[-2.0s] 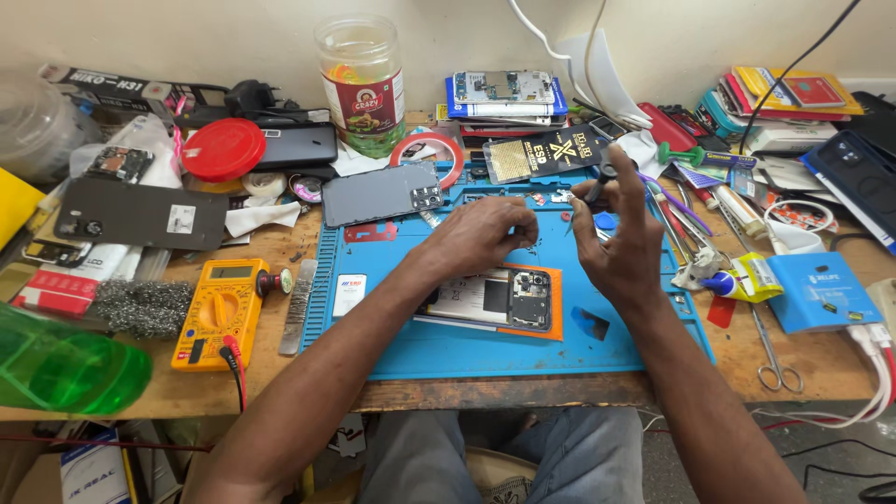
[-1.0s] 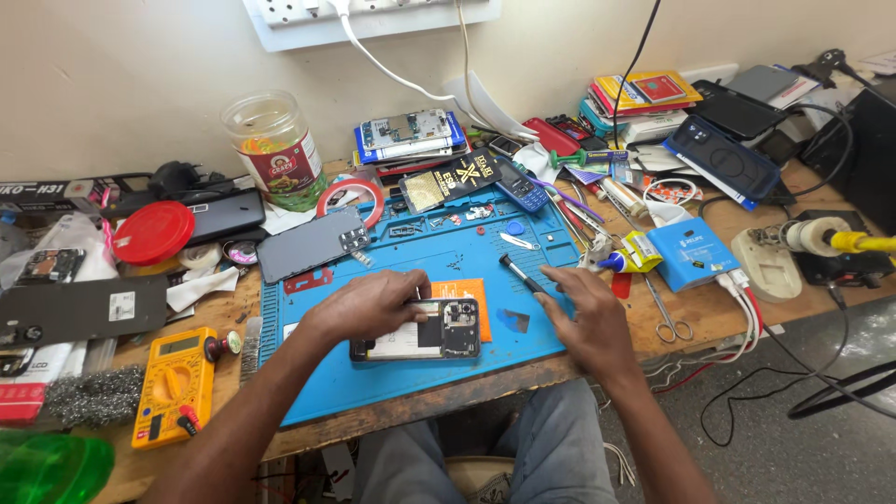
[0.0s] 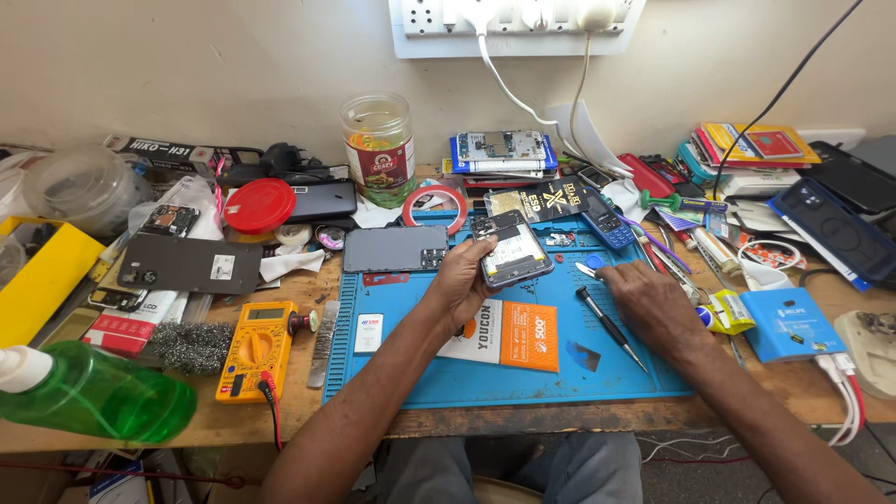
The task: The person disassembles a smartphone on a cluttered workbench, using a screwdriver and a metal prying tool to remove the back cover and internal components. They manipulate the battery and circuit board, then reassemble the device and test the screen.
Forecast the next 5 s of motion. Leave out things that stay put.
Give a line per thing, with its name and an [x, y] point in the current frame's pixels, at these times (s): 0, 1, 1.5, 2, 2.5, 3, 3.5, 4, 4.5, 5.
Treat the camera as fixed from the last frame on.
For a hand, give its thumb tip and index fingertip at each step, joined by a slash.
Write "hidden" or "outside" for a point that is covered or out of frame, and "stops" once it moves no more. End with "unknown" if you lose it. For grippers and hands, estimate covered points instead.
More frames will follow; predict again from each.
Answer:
smartphone without back cover: [510, 249] [555, 292] [555, 294] [560, 295] [565, 297] [565, 296] [539, 271] [514, 295] [509, 294] [506, 295]
thin metal prying blade: [585, 270] [628, 261] [591, 260] [589, 254] [589, 258] [622, 247] [602, 259] [584, 271] [567, 281] [567, 283]
left hand: [491, 238]/[499, 242] [542, 295]/[551, 274] [543, 296]/[553, 281] [547, 298]/[556, 283] [551, 300]/[562, 284] [554, 296]/[562, 281] [546, 289]/[574, 279] [509, 336]/[547, 266] [505, 335]/[536, 260] [500, 336]/[532, 265]
right hand: [619, 284]/[606, 270] [643, 268]/[645, 250] [604, 263]/[600, 243] [604, 264]/[596, 245] [598, 264]/[596, 253] [641, 263]/[638, 250] [616, 290]/[597, 275] [581, 294]/[575, 273] [571, 285]/[567, 276] [576, 290]/[565, 277]

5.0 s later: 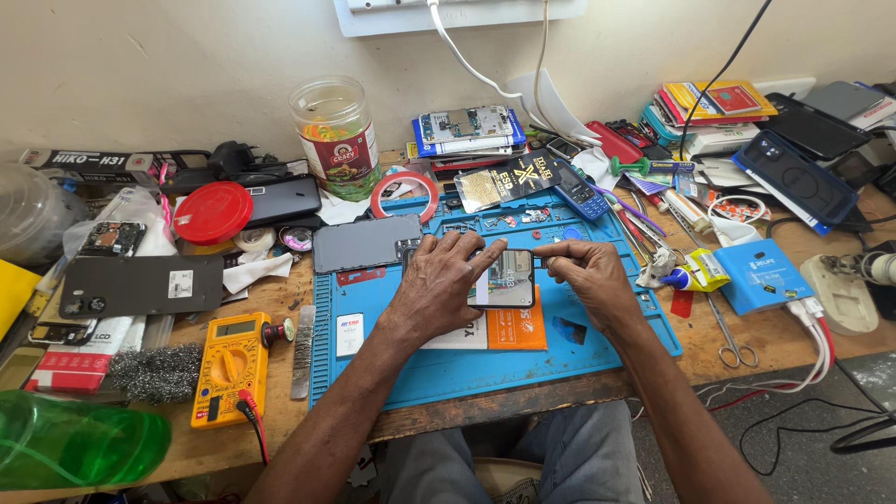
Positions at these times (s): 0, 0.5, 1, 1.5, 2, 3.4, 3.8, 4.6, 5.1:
smartphone without back cover: [479, 277] [471, 275] [473, 237] [465, 259] [480, 256] [490, 271] [485, 269] [490, 272] [484, 279]
thin metal prying blade: [538, 258] [537, 256] [544, 240] [571, 256] stops
left hand: [477, 319]/[501, 244] [471, 317]/[496, 244] [492, 279]/[472, 205] [447, 223]/[479, 232] [425, 223]/[506, 219] [451, 234]/[522, 253] [441, 233]/[510, 240] [444, 235]/[506, 234] [439, 237]/[484, 234]
right hand: [547, 264]/[535, 252] [552, 263]/[537, 254] [553, 246]/[547, 241] [500, 290]/[500, 255] [501, 304]/[492, 270] [489, 320]/[480, 276] [508, 331]/[500, 276] [522, 293]/[531, 251] [504, 295]/[513, 262]

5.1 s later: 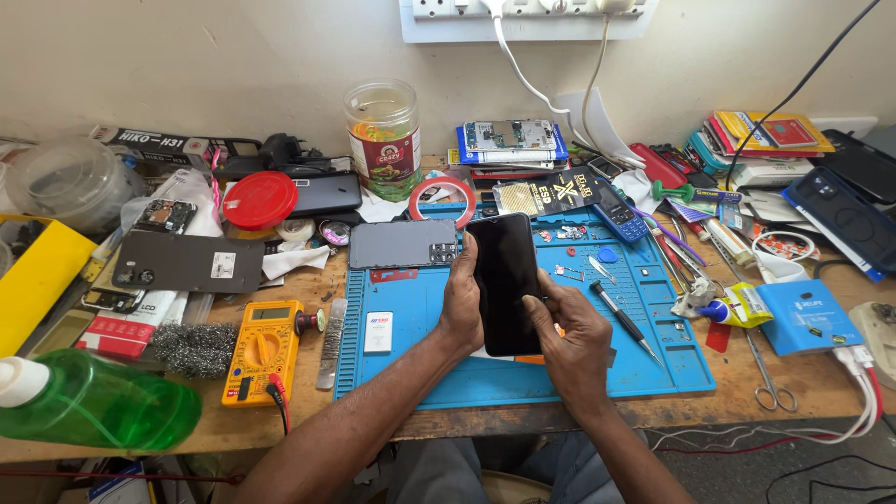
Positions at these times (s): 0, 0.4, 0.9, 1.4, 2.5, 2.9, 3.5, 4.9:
smartphone without back cover: [507, 284] [511, 284] [515, 294] [515, 292] [498, 262] [498, 273] [531, 303] [536, 300]
blue plastic opening pick: [606, 255] [606, 255] [606, 255] [606, 255] [606, 255] [606, 255] [608, 262] [549, 266]
left hand: [464, 237]/[510, 238] [474, 231]/[514, 238] [480, 236]/[520, 245] [477, 236]/[515, 246] [477, 239]/[487, 226] [488, 254]/[494, 247] [530, 294]/[530, 279] [536, 290]/[539, 279]
right hand: [526, 303]/[538, 270] [535, 351]/[535, 308] [515, 383]/[500, 325] [546, 315]/[565, 260] [611, 285]/[606, 273] [633, 280]/[634, 273] [596, 262]/[606, 254] [564, 275]/[562, 254]

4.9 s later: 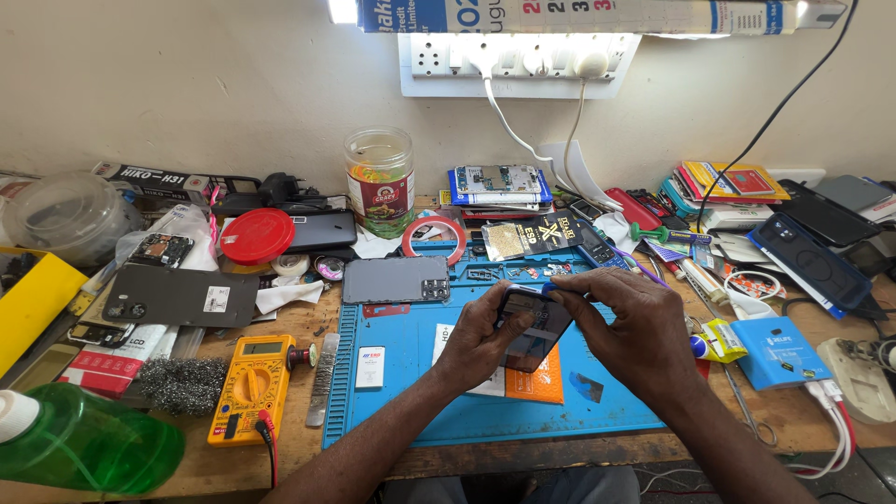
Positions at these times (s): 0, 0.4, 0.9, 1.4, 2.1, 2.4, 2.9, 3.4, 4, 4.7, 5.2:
smartphone without back cover: [532, 328] [532, 328] [534, 326] [540, 325] [545, 321] [545, 321] [545, 325] [562, 327] [506, 350] [515, 352] [498, 344]
blue plastic opening pick: [547, 288] [535, 285] [528, 276] [520, 288] [561, 294] [561, 294] [560, 298] [564, 305] [581, 342] [573, 351] [517, 346]
left hand: [532, 317]/[534, 307] [533, 315]/[537, 305] [537, 311]/[539, 301] [552, 325]/[547, 315] [548, 326]/[536, 306] [546, 325]/[536, 312] [550, 329]/[537, 316] [560, 336]/[548, 314] [558, 375]/[547, 348] [493, 360]/[490, 347] [495, 359]/[490, 347]
right hand: [560, 300]/[557, 280] [549, 296]/[546, 276] [549, 291]/[544, 273] [546, 295]/[539, 281] [575, 304]/[578, 290] [574, 306]/[579, 291] [574, 312]/[580, 298] [588, 314]/[588, 300] [587, 349]/[587, 338] [577, 358]/[579, 342] [537, 352]/[533, 344]

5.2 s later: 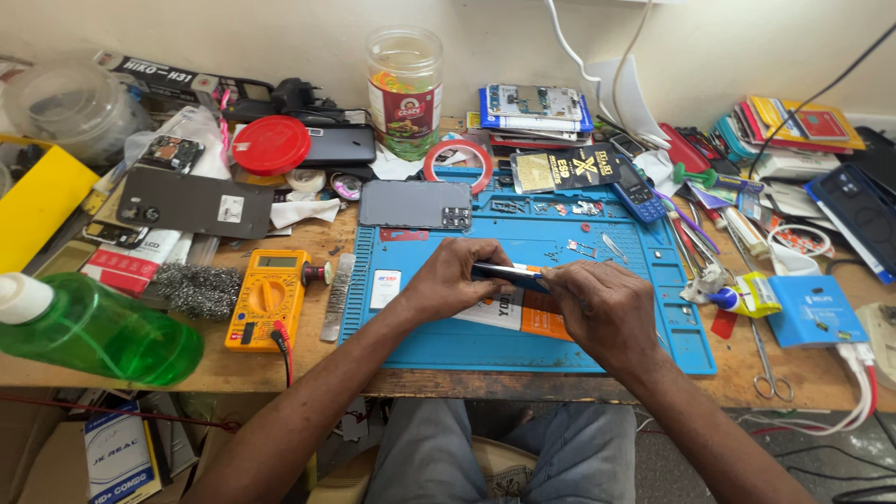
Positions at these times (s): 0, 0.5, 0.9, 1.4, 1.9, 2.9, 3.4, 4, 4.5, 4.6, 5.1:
smartphone without back cover: [515, 277] [497, 267] [491, 265] [499, 269] [565, 280] [579, 281] [582, 282] [599, 286] [603, 287] [603, 287] [596, 314]
blue plastic opening pick: [539, 277] [498, 263] [482, 261] [481, 258] [571, 244] [627, 256] [637, 258] [656, 259] [647, 259] [642, 257] [587, 255]
left hand: [510, 291]/[507, 279] [510, 283]/[507, 272] [508, 284]/[505, 271] [513, 288]/[509, 272] [558, 287]/[553, 251] [595, 284]/[583, 251] [600, 289]/[597, 250] [627, 286]/[616, 255] [634, 289]/[626, 268] [634, 289]/[625, 265] [627, 278]/[629, 264]
right hand: [555, 287]/[553, 279] [514, 271]/[512, 263] [504, 266]/[493, 262] [495, 262]/[496, 257] [579, 252]/[594, 251] [624, 262]/[639, 263] [634, 265]/[646, 264] [659, 271]/[673, 262] [662, 274]/[662, 257] [660, 270]/[660, 256] [610, 275]/[604, 263]

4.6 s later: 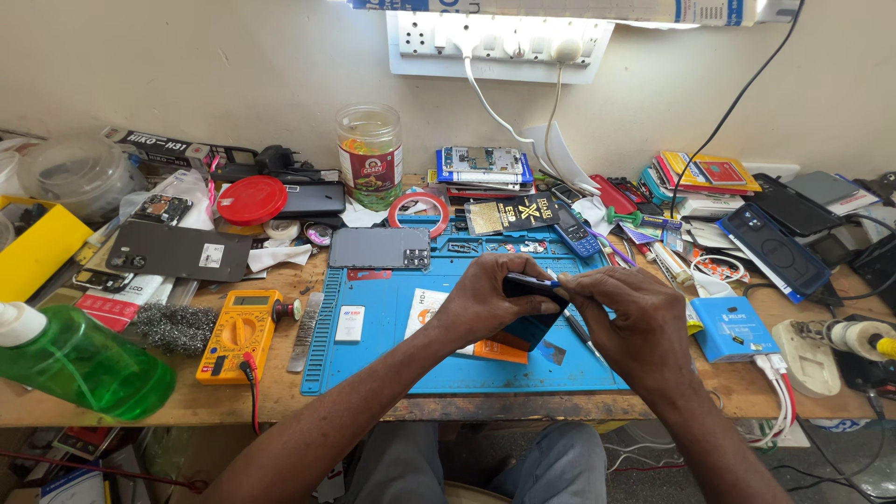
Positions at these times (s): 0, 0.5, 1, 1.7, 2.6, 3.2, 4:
smartphone without back cover: [532, 312] [530, 338] [535, 292] [457, 307] [456, 309] [459, 309] [464, 306]
blue plastic opening pick: [554, 283] [508, 282] [595, 270] [527, 315] [525, 314] [527, 307] [505, 296]
left hand: [556, 313]/[549, 293] [553, 305]/[553, 293] [538, 308]/[536, 269] [488, 324]/[497, 296] [485, 325]/[495, 304] [490, 328]/[493, 309] [449, 308]/[453, 291]
right hand: [570, 293]/[567, 281] [529, 298]/[519, 288] [597, 280]/[609, 270] [525, 321]/[527, 313] [525, 318]/[529, 315] [526, 312]/[533, 306] [513, 305]/[510, 294]

